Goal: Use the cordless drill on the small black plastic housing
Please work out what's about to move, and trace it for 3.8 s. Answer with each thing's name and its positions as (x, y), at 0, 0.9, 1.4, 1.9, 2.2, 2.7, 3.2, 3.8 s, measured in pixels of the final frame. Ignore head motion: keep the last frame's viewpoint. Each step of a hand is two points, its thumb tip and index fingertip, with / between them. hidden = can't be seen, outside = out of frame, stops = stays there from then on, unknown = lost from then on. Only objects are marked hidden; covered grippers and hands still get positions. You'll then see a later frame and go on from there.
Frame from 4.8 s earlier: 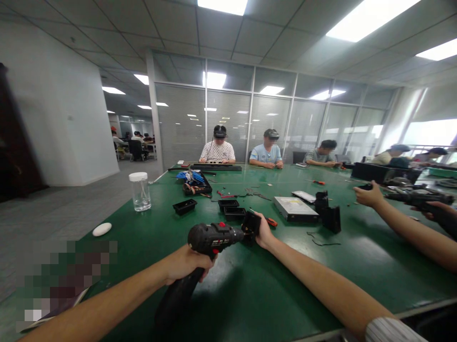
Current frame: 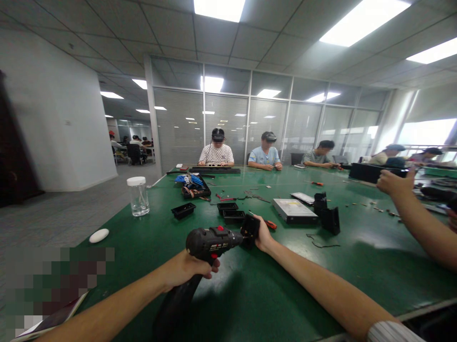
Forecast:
left hand: (210, 273)/(220, 257) (210, 273)/(220, 259) (209, 274)/(221, 259) (208, 274)/(219, 264) (210, 276)/(218, 269) stops

